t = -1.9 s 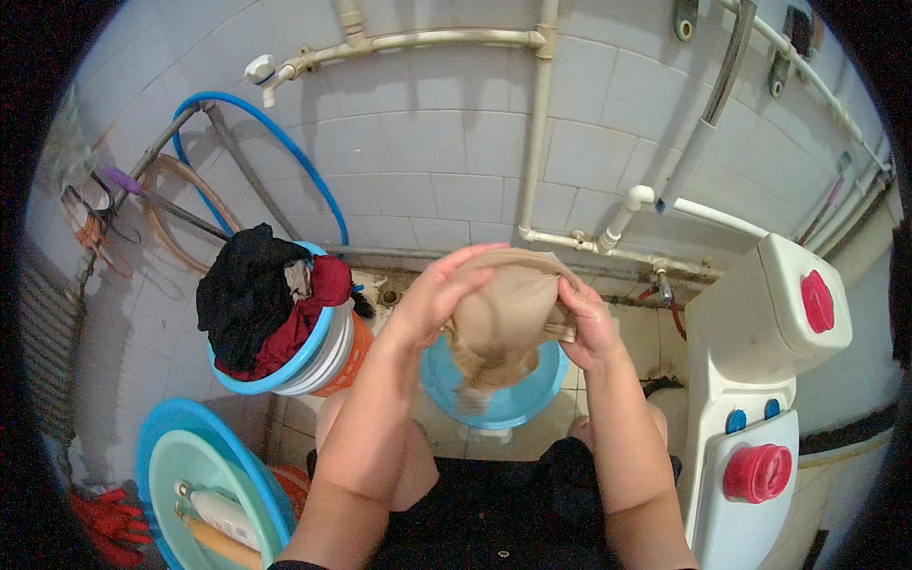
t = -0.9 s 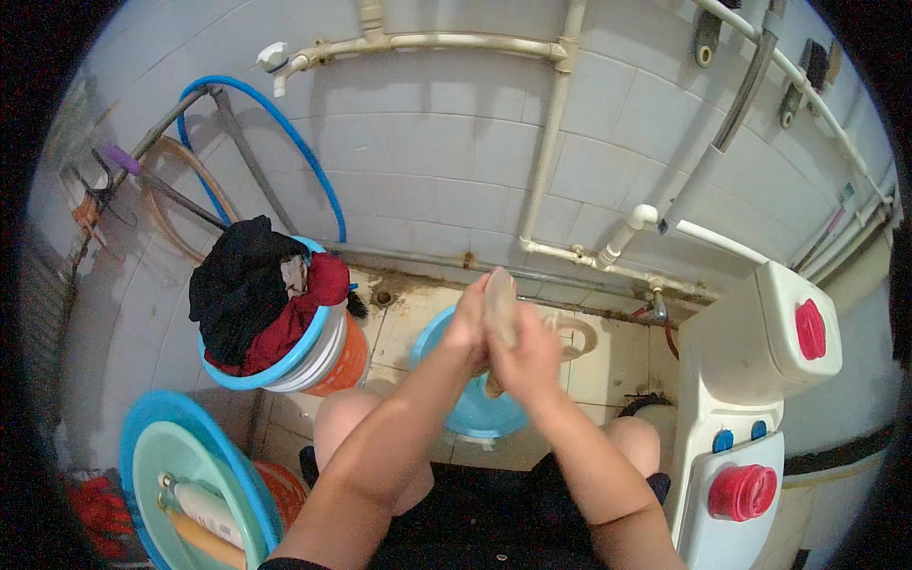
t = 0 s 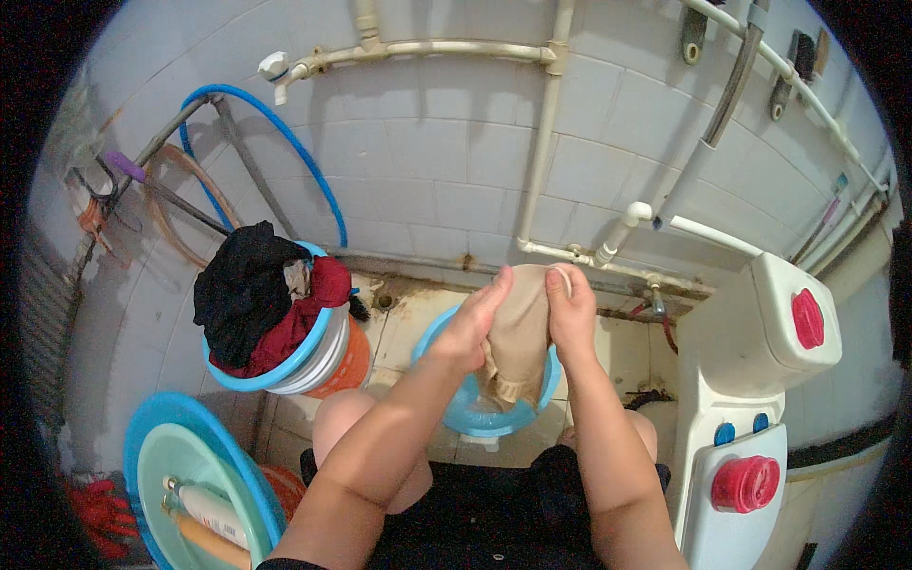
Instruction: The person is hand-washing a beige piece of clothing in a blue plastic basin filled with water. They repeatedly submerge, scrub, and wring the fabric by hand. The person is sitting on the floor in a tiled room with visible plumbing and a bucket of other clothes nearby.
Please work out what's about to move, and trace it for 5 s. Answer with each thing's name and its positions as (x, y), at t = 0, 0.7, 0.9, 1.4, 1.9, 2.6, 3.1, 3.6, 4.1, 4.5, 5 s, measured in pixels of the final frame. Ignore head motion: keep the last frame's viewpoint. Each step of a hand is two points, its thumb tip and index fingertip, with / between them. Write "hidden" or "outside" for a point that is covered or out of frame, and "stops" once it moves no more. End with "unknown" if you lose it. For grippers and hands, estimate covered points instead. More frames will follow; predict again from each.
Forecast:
beige garment: (520, 332) (512, 389) (506, 350) (479, 329) (489, 356) (503, 291) (510, 330) (529, 305) (519, 351) (525, 330) (494, 294)
left hand: (500, 269)/(527, 280) (487, 296)/(511, 299) (464, 272)/(507, 292) (422, 262)/(462, 273) (453, 291)/(482, 296) (479, 288)/(507, 292) (494, 293)/(516, 296) (493, 267)/(526, 275) (499, 291)/(522, 299) (503, 281)/(528, 285) (464, 253)/(494, 255)
right hand: (554, 270)/(549, 274) (492, 303)/(512, 318) (511, 311)/(510, 305) (505, 328)/(503, 301) (522, 318)/(507, 307) (476, 300)/(491, 295) (496, 278)/(509, 282) (557, 253)/(555, 251) (497, 284)/(512, 295) (524, 264)/(527, 277) (537, 304)/(538, 304)

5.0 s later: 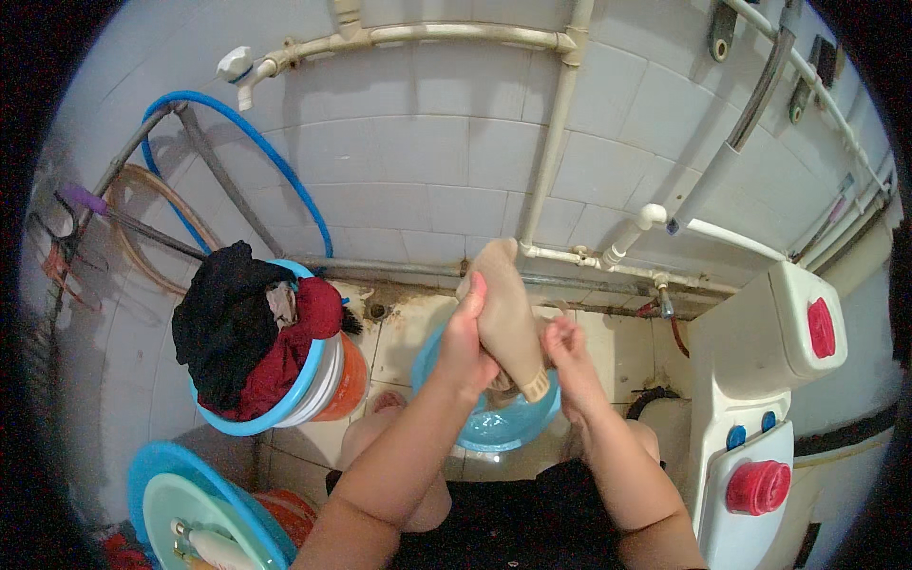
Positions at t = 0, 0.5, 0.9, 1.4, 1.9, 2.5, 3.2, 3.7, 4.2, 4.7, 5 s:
beige garment: (507, 319) (488, 314) (512, 316) (527, 327) (494, 339) (532, 355) (523, 346) (510, 340) (522, 377) (508, 352) (541, 347)
left hand: (472, 275)/(505, 272) (456, 279)/(485, 269) (483, 293)/(475, 262) (498, 310)/(491, 286) (493, 298)/(511, 310) (507, 304)/(536, 318) (494, 308)/(505, 330) (463, 277)/(490, 287) (504, 310)/(520, 327) (498, 299)/(507, 326) (516, 297)/(535, 317)
right hand: (553, 324)/(551, 320) (527, 340)/(525, 290) (548, 316)/(558, 269) (573, 300)/(582, 294) (482, 365)/(484, 357) (545, 294)/(537, 307) (480, 350)/(493, 362) (538, 296)/(533, 295) (514, 321)/(519, 340) (485, 371)/(492, 365) (565, 279)/(553, 290)

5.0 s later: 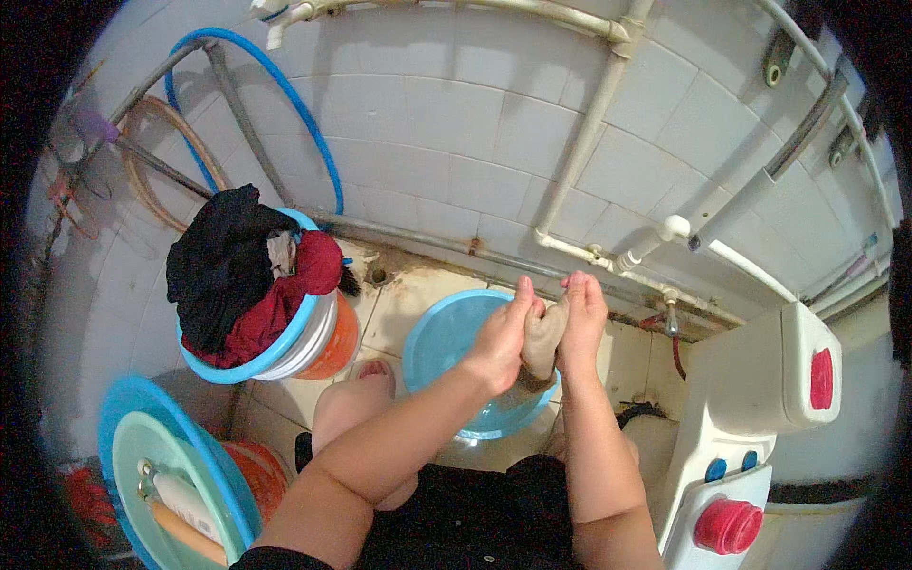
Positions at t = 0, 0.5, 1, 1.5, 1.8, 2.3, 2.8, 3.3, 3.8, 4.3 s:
beige garment: (542, 341) (556, 325) (508, 281) (495, 317) (530, 306) (524, 305) (531, 325) (504, 343) (510, 326) (527, 315)
left hand: (525, 283)/(541, 308) (549, 326)/(550, 315) (486, 244)/(517, 257) (464, 240)/(493, 250) (505, 286)/(499, 246) (510, 297)/(509, 286) (494, 259)/(513, 280) (493, 289)/(519, 300) (464, 259)/(491, 267) (490, 262)/(512, 287)
right hand: (578, 274)/(563, 283) (632, 270)/(610, 268) (512, 328)/(524, 299) (541, 309)/(526, 294) (571, 301)/(569, 271) (591, 282)/(587, 272) (452, 370)/(463, 364) (495, 310)/(515, 310) (540, 295)/(536, 285) (464, 371)/(470, 362)

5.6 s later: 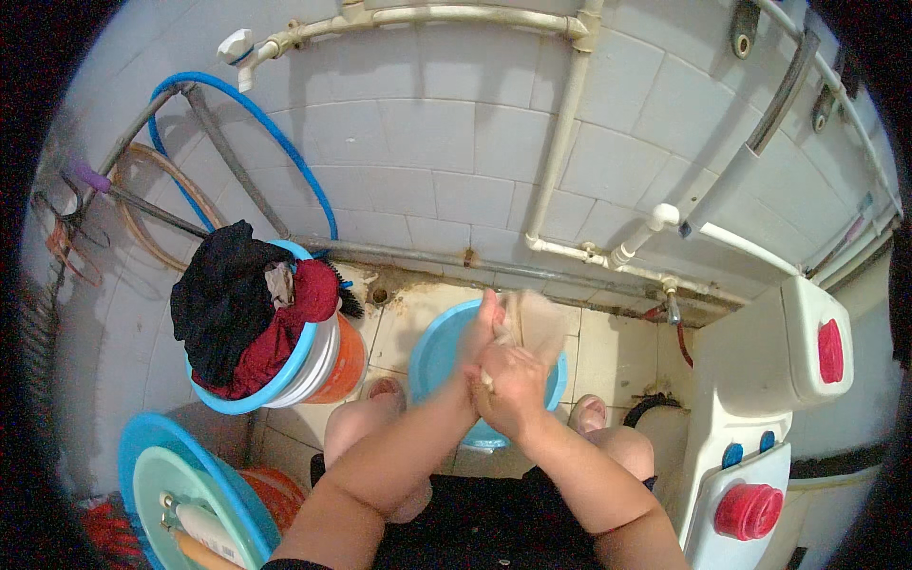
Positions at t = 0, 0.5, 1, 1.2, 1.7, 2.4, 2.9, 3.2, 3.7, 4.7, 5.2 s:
beige garment: (530, 328) (508, 343) (502, 336) (496, 336) (536, 340) (509, 325) (497, 368) (526, 342) (519, 357) (556, 305) (521, 331)
left hand: (497, 305)/(528, 321) (464, 285)/(494, 299) (468, 275)/(493, 284) (452, 269)/(479, 272) (490, 313)/(467, 315) (475, 271)/(497, 285) (488, 299)/(497, 325) (483, 285)/(518, 295) (504, 303)/(519, 321) (547, 350)/(539, 291) (490, 287)/(503, 273)
right hand: (486, 346)/(500, 356) (543, 303)/(532, 323) (537, 295)/(531, 292) (516, 312)/(517, 300) (593, 285)/(569, 277) (472, 373)/(479, 360) (478, 340)/(493, 342) (578, 274)/(558, 286) (504, 319)/(518, 326) (594, 277)/(557, 274) (556, 320)/(553, 265)

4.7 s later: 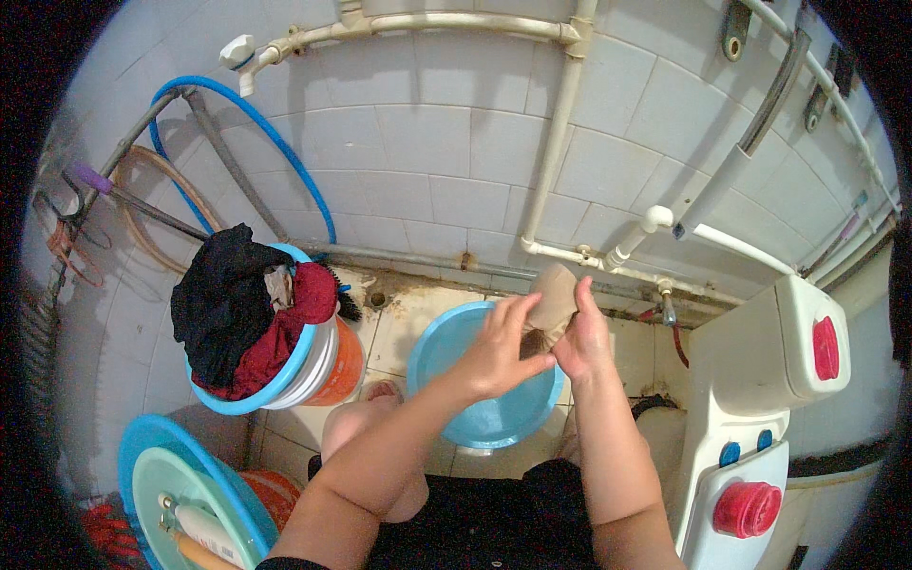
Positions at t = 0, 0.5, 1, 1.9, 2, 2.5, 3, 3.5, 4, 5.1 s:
beige garment: (551, 306) (517, 332) (502, 354) (533, 359) (534, 359) (537, 349) (525, 345) (512, 346) (499, 401) (495, 332)
left hand: (543, 351)/(535, 293) (486, 289)/(499, 276) (472, 271)/(484, 266) (511, 353)/(534, 299) (509, 340)/(534, 294) (515, 311)/(526, 290) (499, 284)/(512, 289) (488, 268)/(507, 286) (501, 284)/(515, 319) (443, 257)/(472, 265)
right hand: (589, 279)/(552, 276) (551, 321)/(548, 268) (550, 308)/(520, 309) (564, 297)/(529, 305) (563, 295)/(530, 303) (570, 291)/(543, 296) (549, 308)/(528, 311) (543, 302)/(539, 305) (490, 336)/(499, 346) (558, 322)/(553, 318)

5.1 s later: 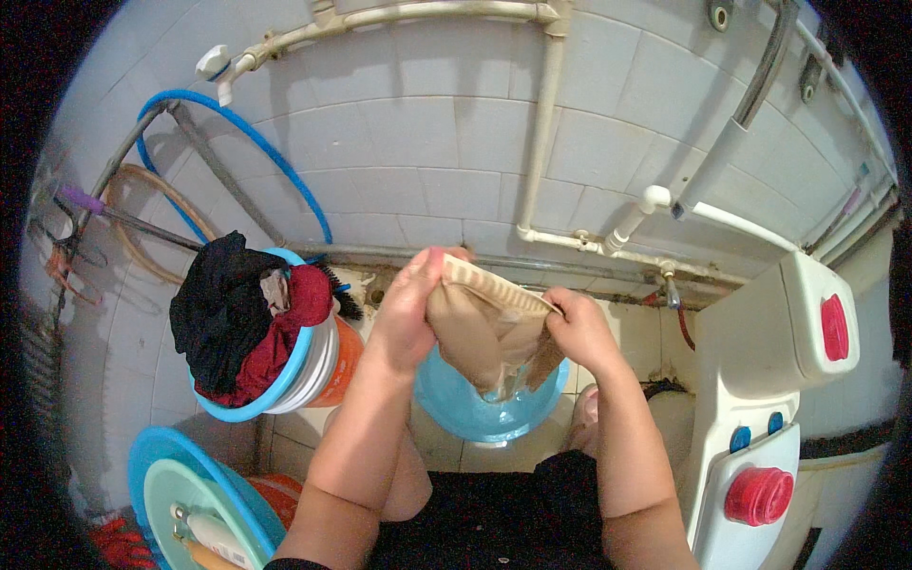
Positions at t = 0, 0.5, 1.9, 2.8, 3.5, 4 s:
beige garment: (490, 325) (506, 339) (486, 346) (518, 381) (508, 336) (518, 391)
left hand: (430, 251)/(462, 257) (476, 269)/(496, 276) (455, 264)/(478, 266) (495, 280)/(521, 308) (471, 266)/(483, 275) (487, 289)/(506, 315)
right hand: (556, 311)/(551, 307) (543, 285)/(532, 288) (525, 334)/(522, 328) (513, 290)/(519, 282) (565, 276)/(548, 273) (486, 316)/(503, 314)

